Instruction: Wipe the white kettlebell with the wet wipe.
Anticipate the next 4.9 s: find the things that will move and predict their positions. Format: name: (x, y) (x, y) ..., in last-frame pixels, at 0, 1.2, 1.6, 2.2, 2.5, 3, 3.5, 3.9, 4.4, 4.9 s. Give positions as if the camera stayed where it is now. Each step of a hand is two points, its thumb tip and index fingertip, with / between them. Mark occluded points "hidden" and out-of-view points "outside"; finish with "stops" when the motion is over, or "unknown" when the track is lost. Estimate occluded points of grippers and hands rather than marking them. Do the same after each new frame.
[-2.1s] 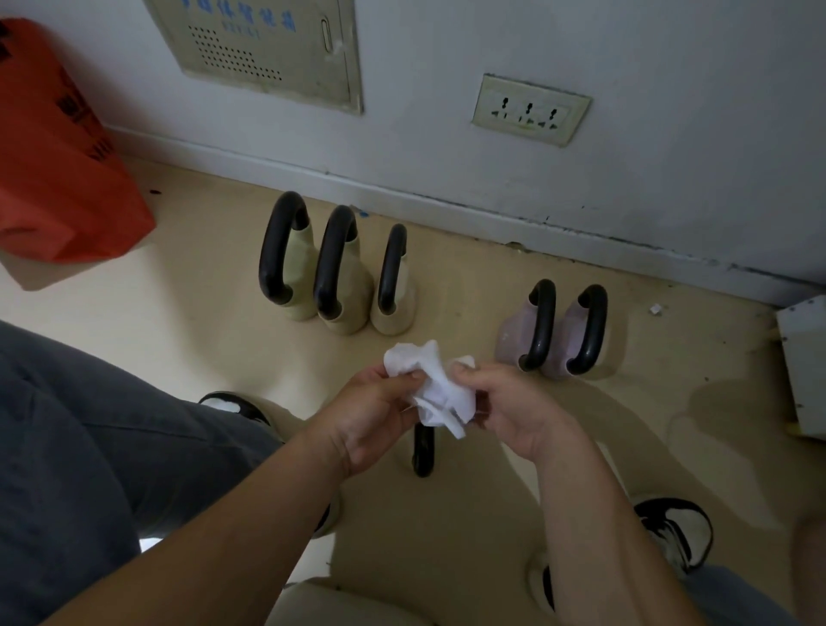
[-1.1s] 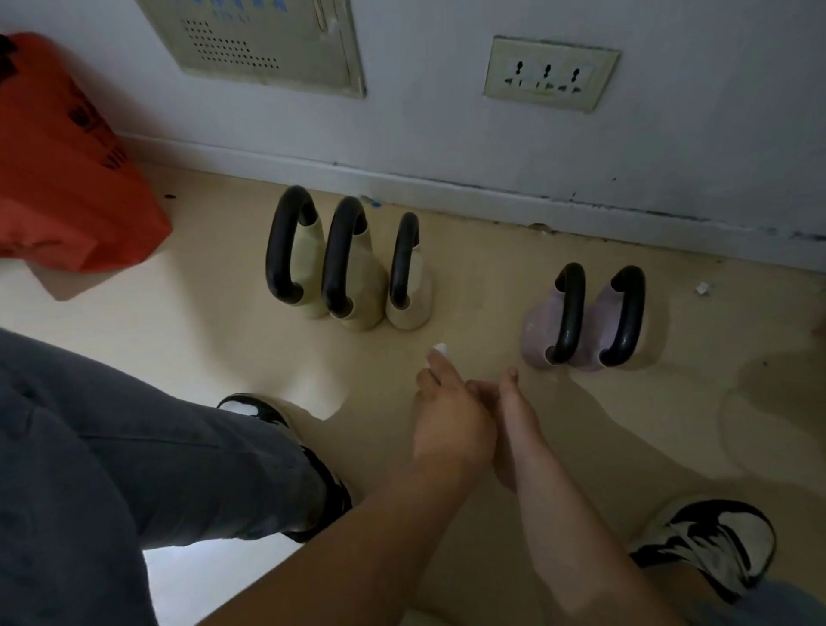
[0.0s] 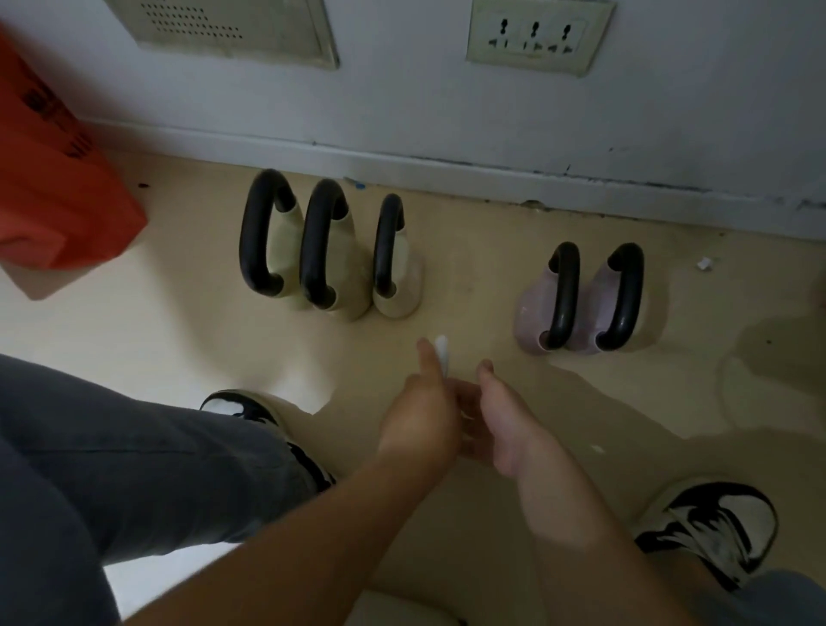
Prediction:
white wet wipe: (441, 354) (404, 454) (439, 419) (446, 416) (415, 482) (410, 413) (423, 381) (431, 361) (372, 490) (438, 484)
white kettlebell with black handle: hidden (405, 441) (418, 422) (430, 413) (411, 451) (419, 443) (440, 442) (432, 456) (419, 478) (421, 472)
left hand: (451, 379)/(432, 340) (403, 462)/(414, 441) (412, 398)/(433, 406) (423, 389)/(435, 388) (409, 490)/(416, 501) (410, 410)/(435, 417) (455, 371)/(439, 377) (455, 413)/(449, 387) (387, 572)/(392, 580) (413, 427)/(412, 429)
right hand: (477, 361)/(430, 389) (442, 385)/(424, 400) (457, 370)/(431, 394) (459, 363)/(427, 392) (450, 373)/(431, 398) (458, 384)/(427, 410) (469, 380)/(441, 405) (482, 380)/(436, 405) (464, 394)/(444, 418) (462, 384)/(432, 418)

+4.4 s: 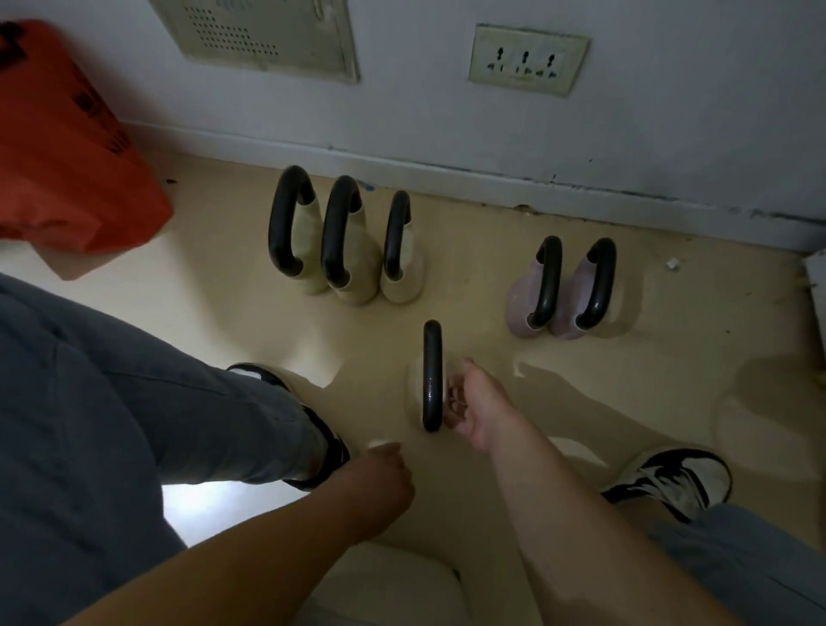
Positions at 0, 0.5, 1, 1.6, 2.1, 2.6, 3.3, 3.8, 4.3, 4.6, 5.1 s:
white wet wipe: (379, 445) (439, 432) (445, 318) (437, 351) (389, 422) (427, 304) (423, 436) (430, 418) (433, 399) (435, 388) (408, 421)
white kettlebell with black handle: (432, 381) (437, 380) (432, 394) (430, 371) (431, 382) (430, 384) (431, 379) (434, 377) (431, 402) (431, 374) (430, 383)
left hand: (392, 514)/(396, 521) (419, 383)/(417, 388) (450, 312)/(447, 331) (442, 396)/(455, 367) (400, 421)/(400, 439) (428, 296)/(436, 317) (441, 483)/(431, 487) (421, 375)/(420, 395) (450, 367)/(447, 355) (421, 456)/(422, 443) (409, 419)/(415, 431)
right hand: (462, 361)/(445, 380) (461, 352)/(434, 381) (441, 385)/(442, 383) (442, 388)/(447, 385) (443, 380)/(437, 383) (447, 382)/(440, 389) (454, 369)/(443, 382) (457, 372)/(441, 386) (482, 363)/(452, 375) (478, 374)/(452, 388) (471, 379)/(457, 384)

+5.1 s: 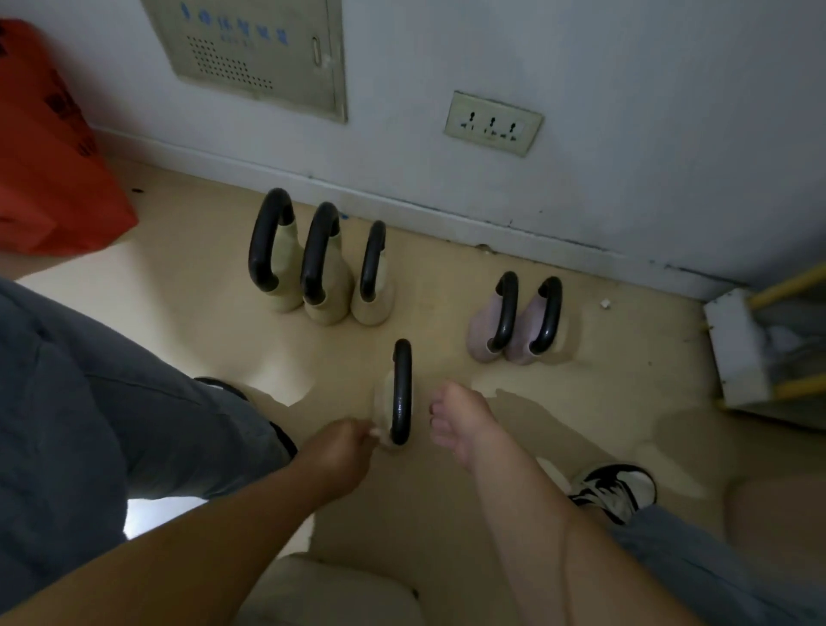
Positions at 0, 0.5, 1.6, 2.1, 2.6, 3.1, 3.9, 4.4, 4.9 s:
white wet wipe: (377, 432) (391, 407) (471, 307) (438, 275) (337, 203) (356, 200) (384, 309) (359, 394) (396, 365)
white kettlebell with black handle: (399, 396) (399, 394) (450, 319) (454, 302) stops
white kettlebell with black handle: (374, 275) (374, 275) (374, 275) (374, 275) (374, 275) (370, 274) (392, 339) (369, 396) (383, 412)
left hand: (379, 430)/(382, 443) (377, 367)/(400, 385) (456, 287)/(475, 290) (430, 260)/(433, 271) (337, 193)/(335, 198) (356, 218)/(357, 214) (388, 305)/(406, 317) (338, 345)/(350, 365) (386, 357)/(371, 369)
right hand: (438, 393)/(424, 398) (425, 373)/(410, 389) (467, 300)/(459, 294) (472, 246)/(462, 243) (380, 258)/(368, 258) (382, 262)/(373, 257) (396, 308)/(384, 317) (363, 339)/(359, 356) (361, 405)/(366, 410)

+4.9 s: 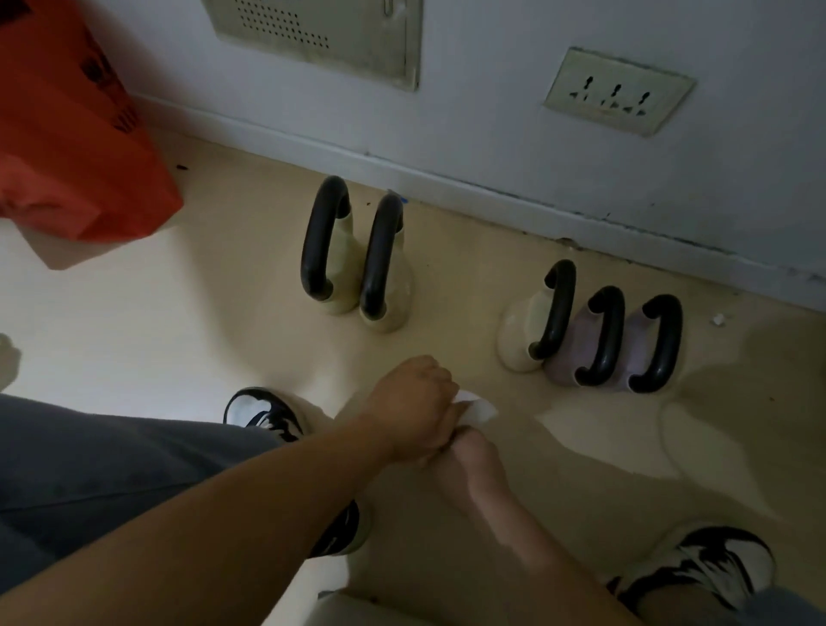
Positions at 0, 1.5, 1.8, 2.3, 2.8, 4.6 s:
white wet wipe: (474, 408) (422, 406) (426, 404) (433, 408) (442, 413) (456, 438)
white kettlebell with black handle: (445, 436) hidden hidden (447, 439) (441, 433) (426, 426)
left hand: (463, 399)/(443, 407) (469, 433)/(467, 440) (463, 413)/(471, 406) (460, 419)/(467, 426) (462, 426)/(468, 424) (503, 497)/(492, 486)
right hand: (428, 445)/(432, 447) (440, 442)/(443, 443) (456, 455)/(444, 444) (438, 441)/(439, 438) (456, 482)/(456, 455) (493, 475)/(477, 490)

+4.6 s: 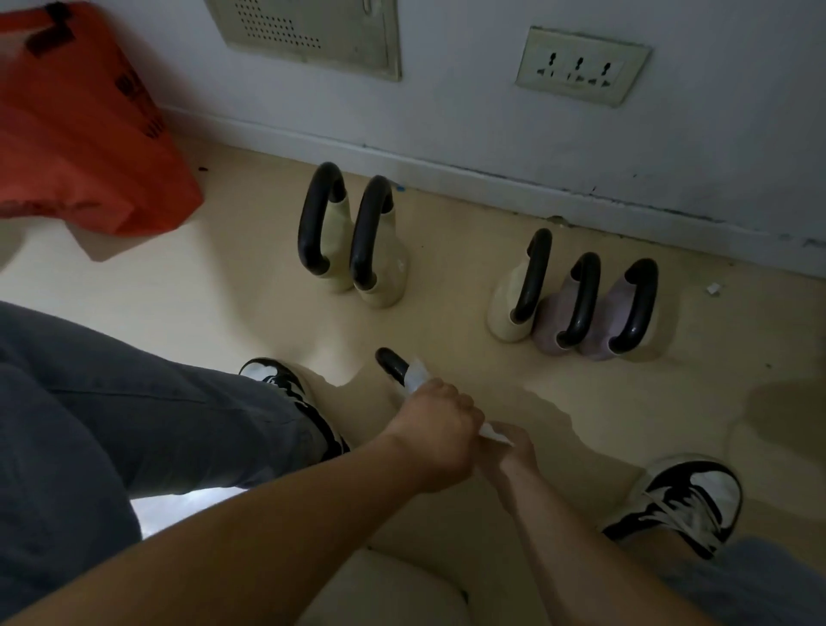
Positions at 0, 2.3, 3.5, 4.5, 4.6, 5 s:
white wet wipe: (432, 387) (453, 329) (426, 405) (430, 333) (452, 341) (442, 373)
white kettlebell with black handle: (419, 394) hidden (437, 397) (432, 406) stops
left hand: (473, 437)/(466, 430) (454, 344)/(449, 317) (423, 424)/(437, 432) (439, 357)/(436, 343) (455, 343)/(445, 329) (455, 343)/(443, 349)
right hand: (475, 431)/(458, 441) (454, 395)/(444, 398) (444, 392)/(454, 379) (435, 395)/(445, 386) (441, 397)/(445, 389) (440, 398)/(443, 395)

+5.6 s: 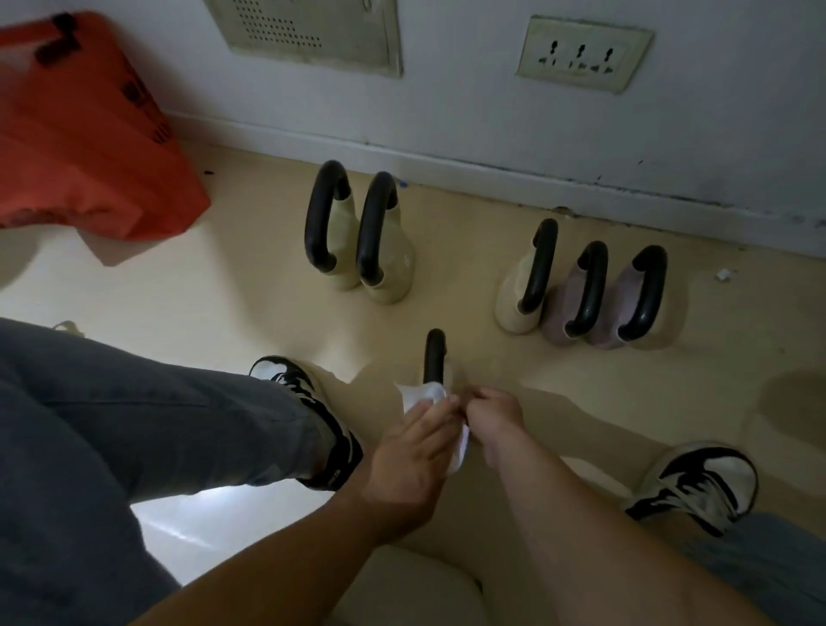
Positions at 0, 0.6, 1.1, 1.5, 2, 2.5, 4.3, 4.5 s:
white wet wipe: (436, 413) (387, 374) (437, 324) (441, 419) (462, 418) (536, 346) (472, 370) (424, 377)
left hand: (447, 462)/(461, 437) (394, 350)/(401, 372) (449, 329)/(439, 320) (440, 454)/(431, 430) (475, 390)/(480, 391) (402, 364)/(405, 352) (394, 429)/(409, 415) (400, 424)/(416, 413)
right hand: (459, 401)/(449, 398) (452, 397)/(449, 378) (445, 409)/(447, 399) (448, 401)/(445, 392) (499, 350)/(460, 393) (542, 332)/(532, 330) (458, 377)/(477, 348) (424, 415)/(439, 351)

